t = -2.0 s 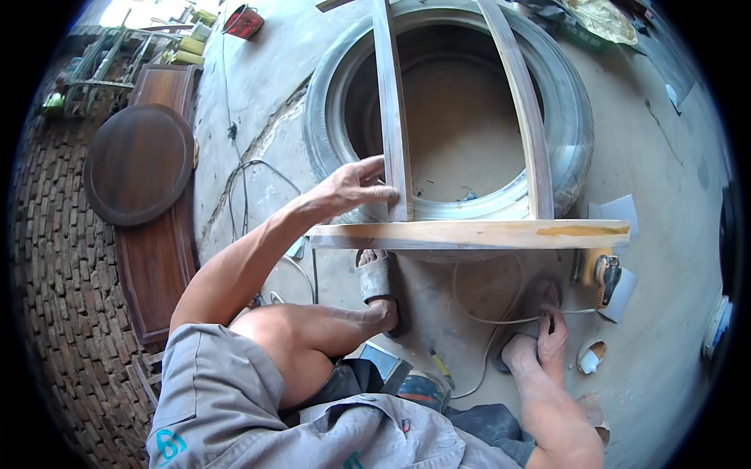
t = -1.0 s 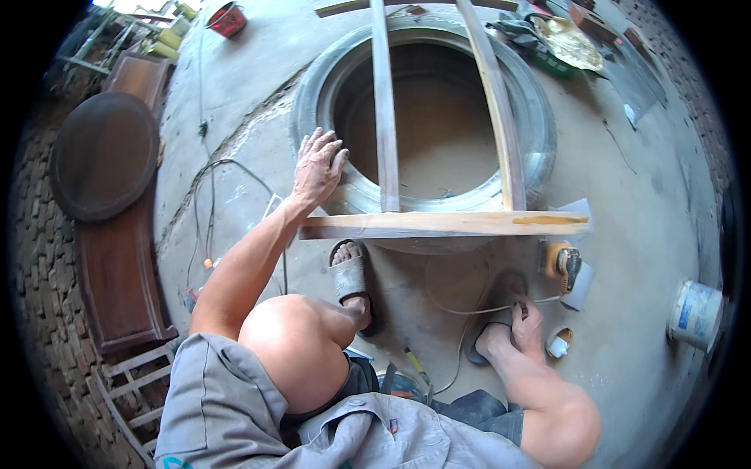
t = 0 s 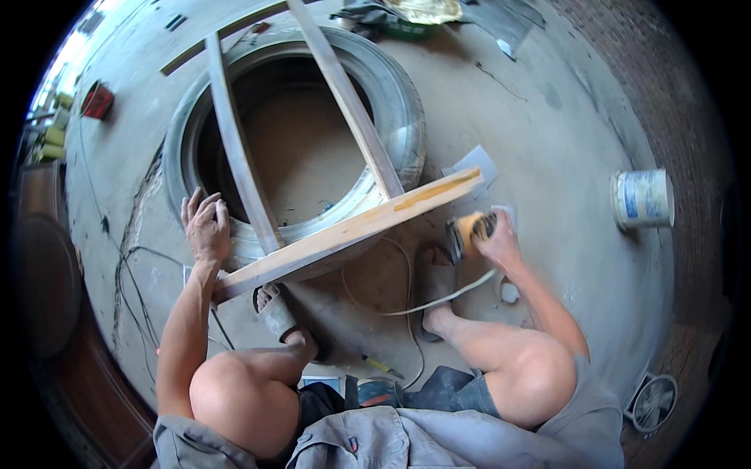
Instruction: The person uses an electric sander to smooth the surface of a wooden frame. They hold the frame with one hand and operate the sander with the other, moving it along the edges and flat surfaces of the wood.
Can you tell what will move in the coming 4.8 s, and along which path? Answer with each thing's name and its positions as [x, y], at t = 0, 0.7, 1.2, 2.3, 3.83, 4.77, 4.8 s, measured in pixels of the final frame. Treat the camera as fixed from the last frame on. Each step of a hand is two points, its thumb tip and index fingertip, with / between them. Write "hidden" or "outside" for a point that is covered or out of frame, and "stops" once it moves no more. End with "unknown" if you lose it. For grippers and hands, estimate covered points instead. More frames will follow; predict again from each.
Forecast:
yellow corded electric sander: [472, 233] [405, 143] [390, 136] [382, 134] [249, 114] [243, 153] [242, 152]
left hand: [220, 204]/[222, 204] [228, 196]/[229, 195] [228, 196]/[228, 194] [229, 198]/[228, 196] [233, 198]/[235, 200] stops
right hand: [475, 236]/[491, 213] [410, 131]/[439, 91] [392, 124]/[401, 93] [388, 121]/[396, 92] [228, 104]/[238, 70] [230, 144]/[225, 112] [229, 145]/[225, 113]

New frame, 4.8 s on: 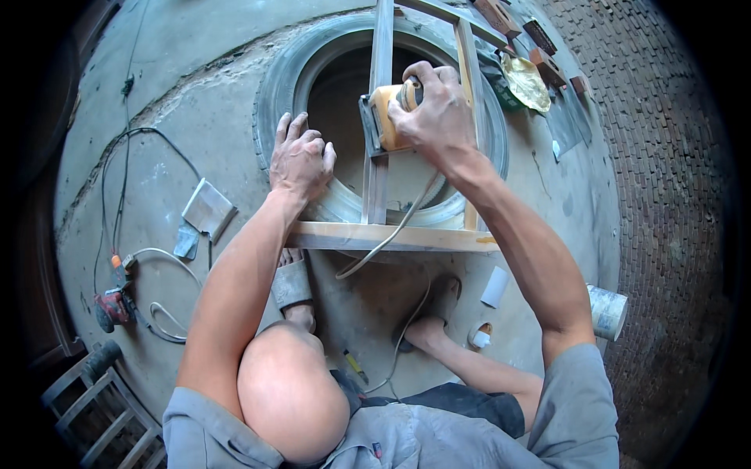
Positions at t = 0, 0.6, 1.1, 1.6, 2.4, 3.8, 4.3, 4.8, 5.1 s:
yellow corded electric sander: [390, 117] [392, 117] [385, 127] [392, 124] [390, 143] [400, 114] [389, 171] [396, 73] [392, 74]
right hand: [394, 105]/[408, 76] [398, 107]/[412, 79] [396, 115]/[409, 87] [400, 117]/[414, 90] [401, 129]/[416, 106] [409, 100]/[425, 78] [401, 164]/[416, 140] [396, 56]/[415, 35] [393, 57]/[412, 35]

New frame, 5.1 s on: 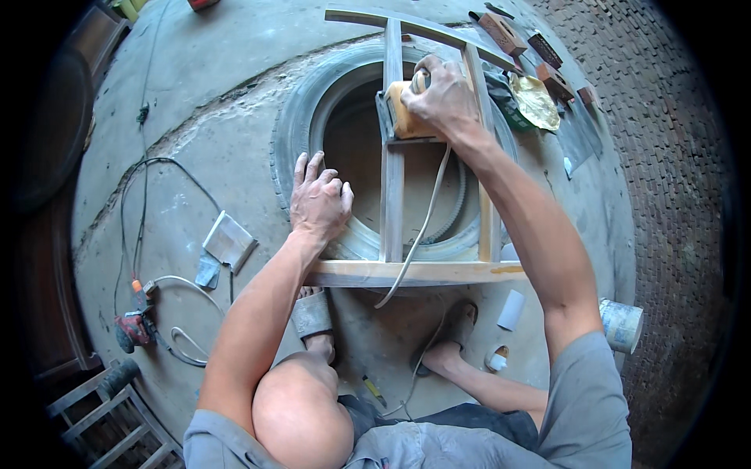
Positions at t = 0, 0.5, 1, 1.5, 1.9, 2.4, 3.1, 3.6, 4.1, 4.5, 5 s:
yellow corded electric sander: [404, 109] [397, 170] [401, 101] [397, 99] [385, 176] [392, 257] [483, 284] [526, 277] [525, 282] [532, 285] [514, 293]
left hand: [347, 187]/[340, 187] [348, 186]/[339, 186] [347, 189]/[339, 189] [337, 184]/[333, 182] [332, 178]/[326, 175] [329, 176]/[324, 169] [324, 174]/[318, 170] [322, 175]/[316, 171] [325, 176]/[319, 172] stops
right hand: [403, 92]/[420, 68] [403, 158]/[416, 133] [396, 81]/[411, 57] [385, 75]/[396, 56] [370, 159]/[389, 131] [390, 254]/[403, 221] [473, 291]/[491, 263] [534, 273]/[546, 262] [533, 277]/[544, 266] [539, 284]/[548, 272] [515, 305]/[521, 286]

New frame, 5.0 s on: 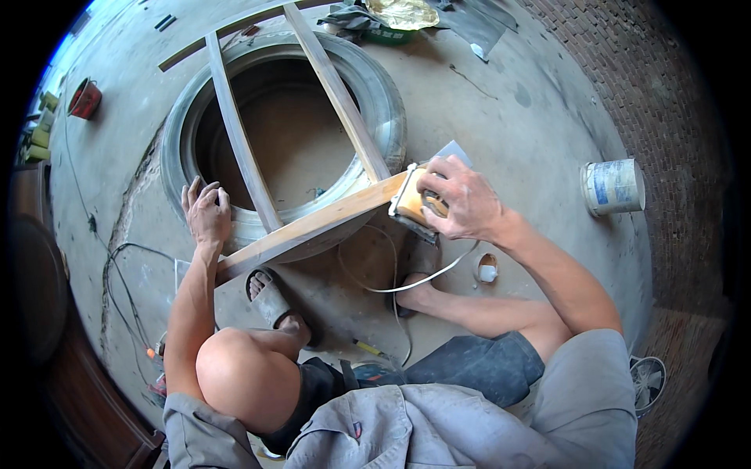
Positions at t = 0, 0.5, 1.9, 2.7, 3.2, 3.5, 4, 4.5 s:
yellow corded electric sander: [419, 199] [420, 196] [355, 173] [420, 178] [456, 169] [449, 162] [458, 162] [456, 160]
left hand: [221, 189]/[220, 191] [220, 190]/[219, 190] [348, 219]/[338, 149] [415, 182]/[427, 152] [454, 168]/[466, 146] [446, 161]/[454, 136] [457, 159]/[467, 135] [454, 153]/[461, 130]
right hand: [428, 212]/[422, 189] [429, 197]/[426, 176] [330, 169]/[365, 146] [401, 229]/[400, 224] [402, 232]/[402, 228] [404, 231]/[402, 227] [419, 201]/[411, 191] [424, 192]/[416, 172]

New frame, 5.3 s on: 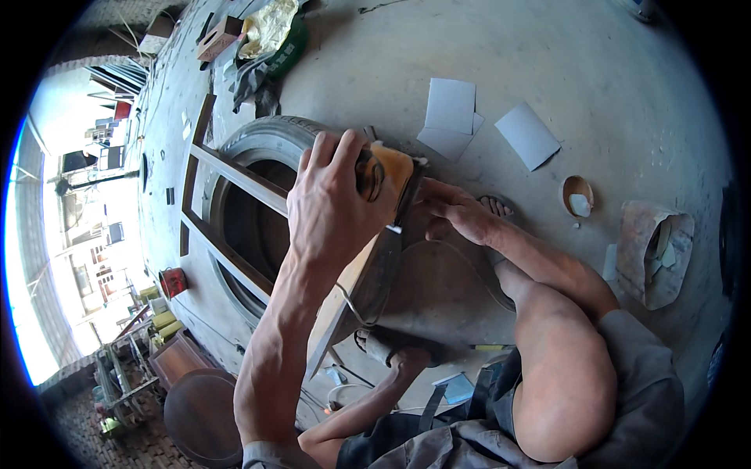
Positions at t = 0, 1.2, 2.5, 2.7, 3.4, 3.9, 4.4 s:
yellow corded electric sander: [385, 181] [368, 218] [367, 162] [378, 145] [359, 167] [356, 174] [342, 198]
left hand: [379, 184]/[363, 150] [371, 206]/[339, 191] [340, 332]/[300, 307] [339, 333]/[315, 312] stops
right hand: [423, 204]/[403, 179] [433, 234]/[427, 174] [353, 156]/[340, 117] [363, 135]/[349, 97] [349, 160]/[334, 122] [345, 162]/[329, 124] [333, 192]/[314, 157]

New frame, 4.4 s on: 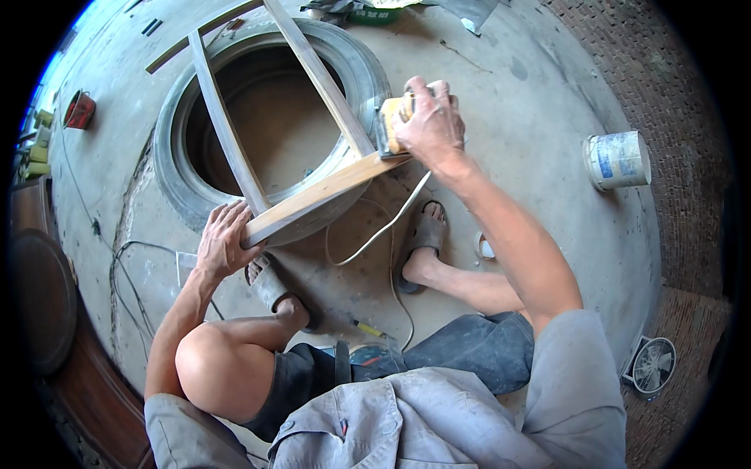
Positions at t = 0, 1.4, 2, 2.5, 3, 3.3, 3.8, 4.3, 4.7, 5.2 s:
yellow corded electric sander: [397, 124] [396, 126] [417, 118] [405, 122] [380, 128] [381, 127] [405, 122] [420, 115] [409, 119] [416, 118]
right hand: [397, 116]/[408, 88] [391, 120]/[400, 93] [416, 108]/[428, 82] [399, 114]/[414, 84] [380, 122]/[391, 89] [381, 121]/[392, 88] [408, 111]/[418, 86] [423, 103]/[433, 78] [414, 108]/[423, 82] [422, 104]/[430, 81]

